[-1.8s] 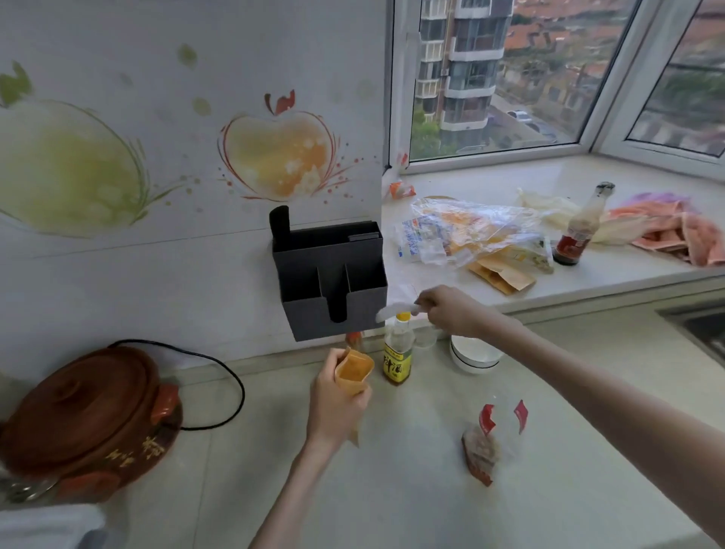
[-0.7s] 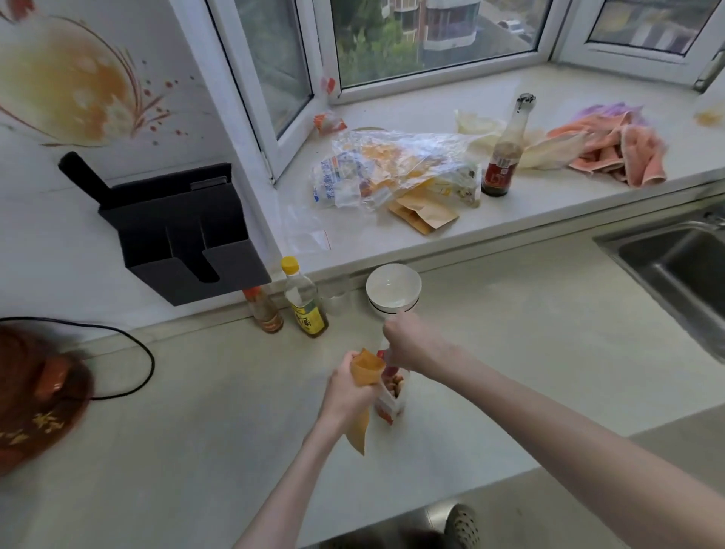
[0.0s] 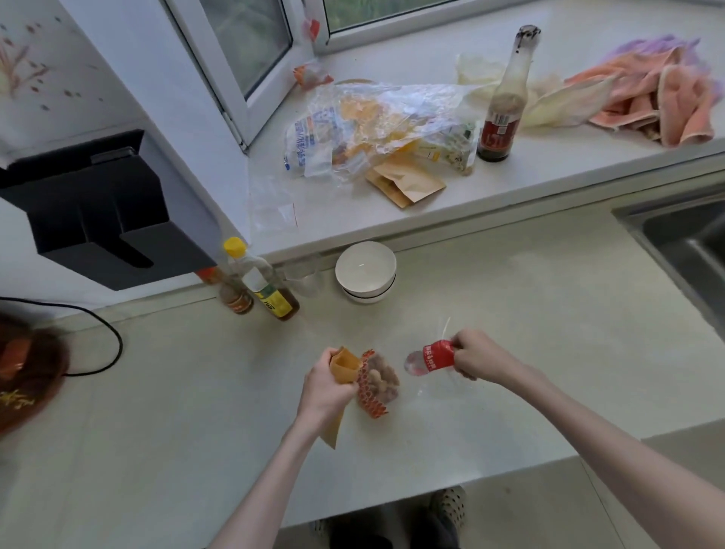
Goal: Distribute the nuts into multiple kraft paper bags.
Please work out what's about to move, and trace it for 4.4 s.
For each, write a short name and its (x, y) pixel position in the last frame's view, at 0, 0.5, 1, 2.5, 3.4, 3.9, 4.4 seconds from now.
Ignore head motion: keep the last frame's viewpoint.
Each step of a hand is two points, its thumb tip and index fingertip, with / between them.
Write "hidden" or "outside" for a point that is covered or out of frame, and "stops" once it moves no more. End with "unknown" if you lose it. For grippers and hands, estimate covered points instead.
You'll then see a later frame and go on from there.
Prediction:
white floral spoon: (426, 361) (418, 367) (407, 373) (408, 379) (470, 384) (495, 375) (448, 337)
kraft paper bag: (340, 389) (348, 400) (342, 400) (332, 397) (333, 396) (341, 380) (390, 360)
clear plastic bag of nuts: (399, 376) (396, 376) (388, 380) (385, 384) (385, 384) (395, 383) (395, 383)
left hand: (359, 383)/(351, 361) (368, 394)/(359, 375) (355, 394)/(353, 387) (347, 386)/(337, 380) (349, 386)/(343, 380) (359, 375)/(345, 360) (403, 368)/(383, 337)
right hand: (467, 359)/(458, 367) (454, 370)/(450, 381) (440, 377)/(439, 386) (436, 381)/(432, 391) (492, 381)/(481, 386) (526, 374)/(514, 376) (482, 321)/(474, 337)

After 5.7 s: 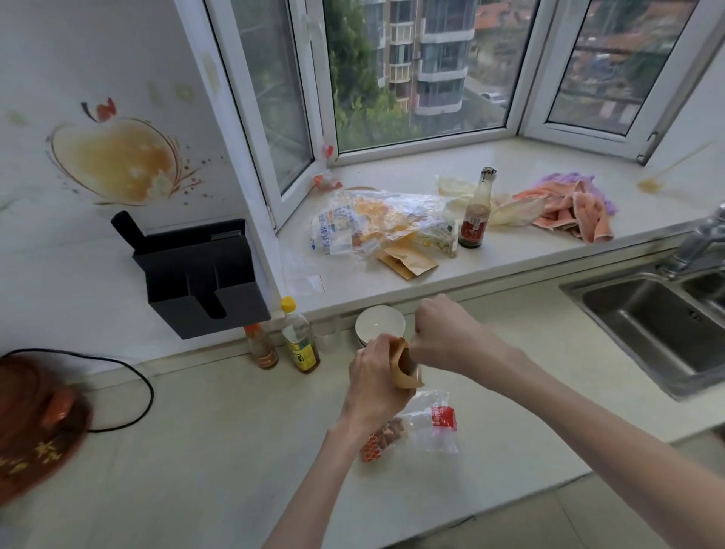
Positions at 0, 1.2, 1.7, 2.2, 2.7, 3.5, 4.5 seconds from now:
white floral spoon: (409, 358) (438, 371) (480, 399) (452, 402) (432, 404) (411, 412) (408, 414)
kraft paper bag: (401, 369) (360, 380) (360, 415) (363, 437) (374, 444) (375, 442) (364, 444)
clear plastic bag of nuts: (410, 428) (410, 428) (410, 428) (410, 428) (403, 422) (397, 424) (395, 426)
left hand: (412, 371)/(401, 349) (376, 390)/(362, 360) (374, 419)/(363, 399) (378, 427)/(362, 416) (386, 431)/(371, 421) (388, 430)/(379, 424) (374, 435)/(370, 429)
right hand: (419, 342)/(432, 346) (472, 368)/(471, 385) (508, 400)/(506, 403) (465, 396)/(471, 407) (449, 397)/(457, 398) (438, 405)/(439, 412) (437, 414)/(423, 416)

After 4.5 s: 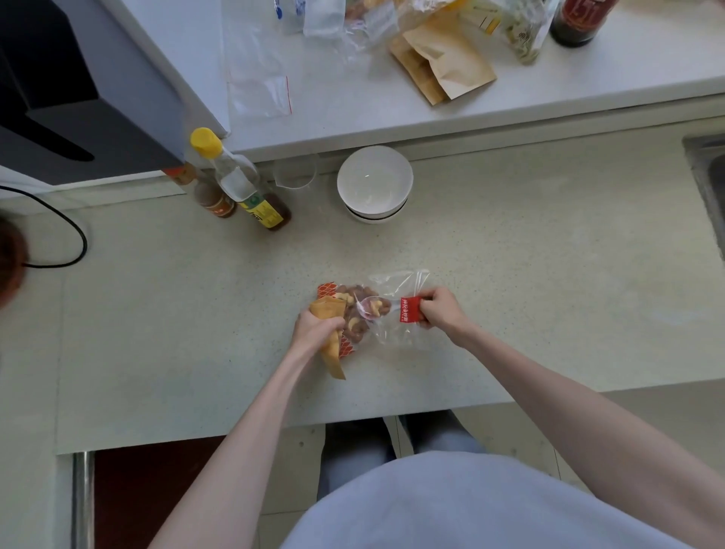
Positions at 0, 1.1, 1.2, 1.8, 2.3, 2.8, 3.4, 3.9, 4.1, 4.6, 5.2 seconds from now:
white floral spoon: (390, 307) (480, 258) (479, 242) (479, 220) (476, 201) (494, 217) (462, 294) (408, 297) (393, 290) (372, 287) (368, 299)
kraft paper bag: (331, 333) (361, 293) (380, 280) (429, 239) (411, 240) (375, 242) (328, 323) (324, 336) (323, 334) stops
clear plastic bag of nuts: (373, 314) (394, 320) (394, 320) (394, 320) (394, 320) (394, 320) (394, 320) (372, 309) (364, 306) (351, 304) (348, 307)
left hand: (343, 325)/(341, 316) (379, 297)/(364, 279) (396, 285)/(380, 263) (445, 240)/(423, 215) (436, 245)/(411, 213) (401, 246)/(374, 213) (349, 326)/(327, 304) (336, 321)/(315, 301) (334, 318)/(317, 301) (332, 313)/(317, 294) (330, 309)/(316, 296)
right hand: (427, 312)/(408, 313) (515, 252)/(504, 260) (518, 231)/(509, 248) (533, 186)/(534, 214) (521, 160)/(560, 198) (539, 195)/(543, 221) (494, 288)/(494, 300) (431, 287)/(425, 303) (419, 284)/(415, 303) (394, 284)/(396, 299) (391, 303)/(380, 309)

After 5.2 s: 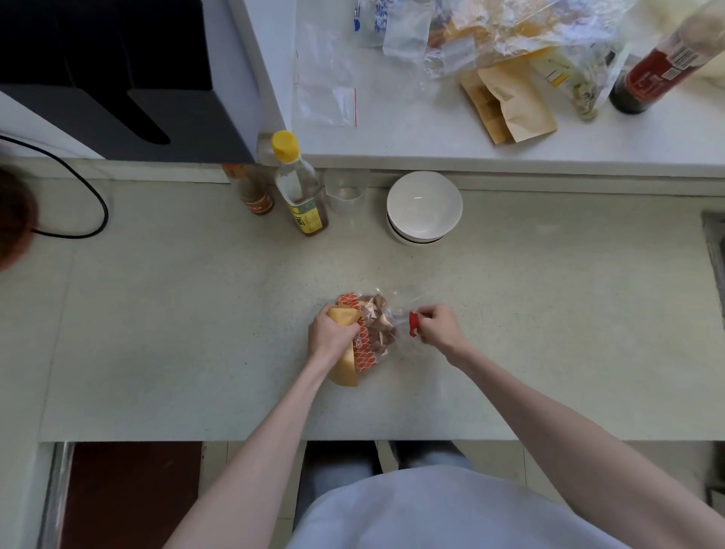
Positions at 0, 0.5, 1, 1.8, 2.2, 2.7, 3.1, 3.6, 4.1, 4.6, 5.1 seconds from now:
white floral spoon: (399, 320) (412, 319) (444, 323) (491, 326) (508, 310) (571, 301) (584, 296) (592, 286) (500, 336) (451, 336) (414, 336)
kraft paper bag: (344, 344) (341, 343) (340, 339) (345, 337) (418, 319) (497, 300) (480, 305) (420, 308) (352, 365) (349, 373) (346, 367)
clear plastic bag of nuts: (379, 326) (393, 329) (400, 328) (398, 329) (413, 337) (413, 337) (413, 337) (413, 337) (413, 337) (405, 335) (392, 334)
left hand: (358, 325)/(344, 309) (356, 324)/(345, 314) (354, 323)/(345, 315) (361, 325)/(338, 305) (433, 332)/(421, 302) (503, 309)/(501, 277) (500, 314)/(486, 277) (442, 306)/(424, 279) (374, 361)/(355, 333) (373, 361)/(352, 335) (368, 361)/(354, 333)
right hand: (421, 327)/(410, 332) (437, 322)/(424, 323) (468, 321)/(456, 324) (520, 329)/(506, 331) (544, 306)/(528, 313) (615, 278)/(613, 311) (638, 271)/(650, 306) (646, 275)/(633, 304) (533, 335)/(532, 347) (474, 329)/(469, 342) (440, 331)/(444, 345)

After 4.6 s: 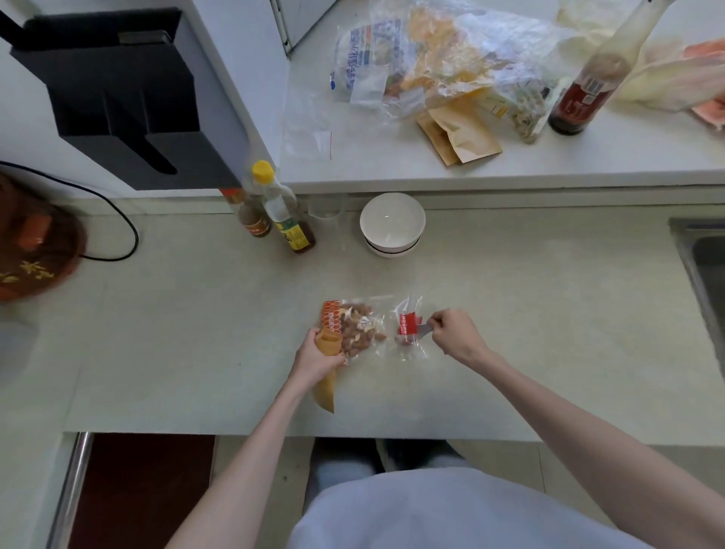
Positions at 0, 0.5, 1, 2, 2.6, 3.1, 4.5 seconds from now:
white floral spoon: (417, 332) (383, 332) (370, 339) (420, 346) (462, 344) (477, 298) (418, 310)
kraft paper bag: (326, 368) (322, 363) (316, 360) (318, 356) (337, 343) (428, 317) (304, 335)
clear plastic bag of nuts: (372, 328) (360, 327) (351, 328) (366, 337) (373, 340) stops
left hand: (348, 357)/(331, 334) (344, 358)/(334, 334) (338, 354)/(331, 333) (333, 349)/(328, 335) (353, 349)/(333, 324) (428, 318)/(419, 298) (336, 330)/(317, 307)
right hand: (437, 324)/(434, 337) (407, 328)/(408, 339) (394, 343)/(381, 350) (443, 343)/(432, 343) (489, 346)/(477, 344) (513, 293)/(499, 301) (472, 294)/(447, 312)

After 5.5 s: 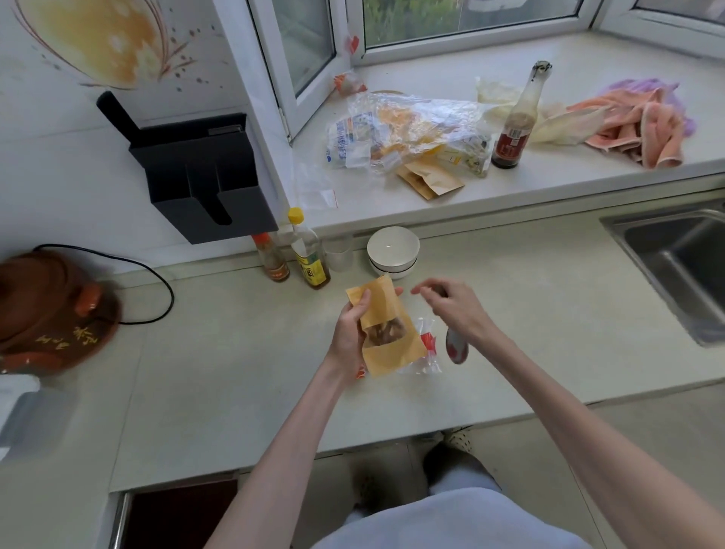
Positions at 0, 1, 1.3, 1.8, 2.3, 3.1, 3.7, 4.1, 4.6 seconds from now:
white floral spoon: (457, 342) (564, 330) (566, 347) (577, 363) (549, 271) (491, 187) (494, 163) (533, 171) (550, 210)
kraft paper bag: (385, 325) (518, 292) (515, 309) (514, 341) stops
kraft paper bag: (434, 175) (434, 175) (434, 175) (434, 175) (434, 175) (433, 175) (444, 158) (464, 156) (451, 175)
left hand: (369, 291)/(392, 293) (502, 290)/(509, 280) (497, 310)/(506, 298) (495, 337)/(494, 334) (442, 310)/(447, 303) (419, 319)/(428, 305) (433, 300)/(444, 286) (451, 186)/(430, 177) (439, 161)/(451, 154)
right hand: (423, 287)/(411, 291) (529, 280)/(527, 285) (529, 299)/(527, 303) (525, 326)/(524, 329) (501, 235)/(498, 236) (453, 190)/(442, 187) (460, 162)/(458, 170) (497, 114)/(495, 121) (484, 153)/(489, 161)

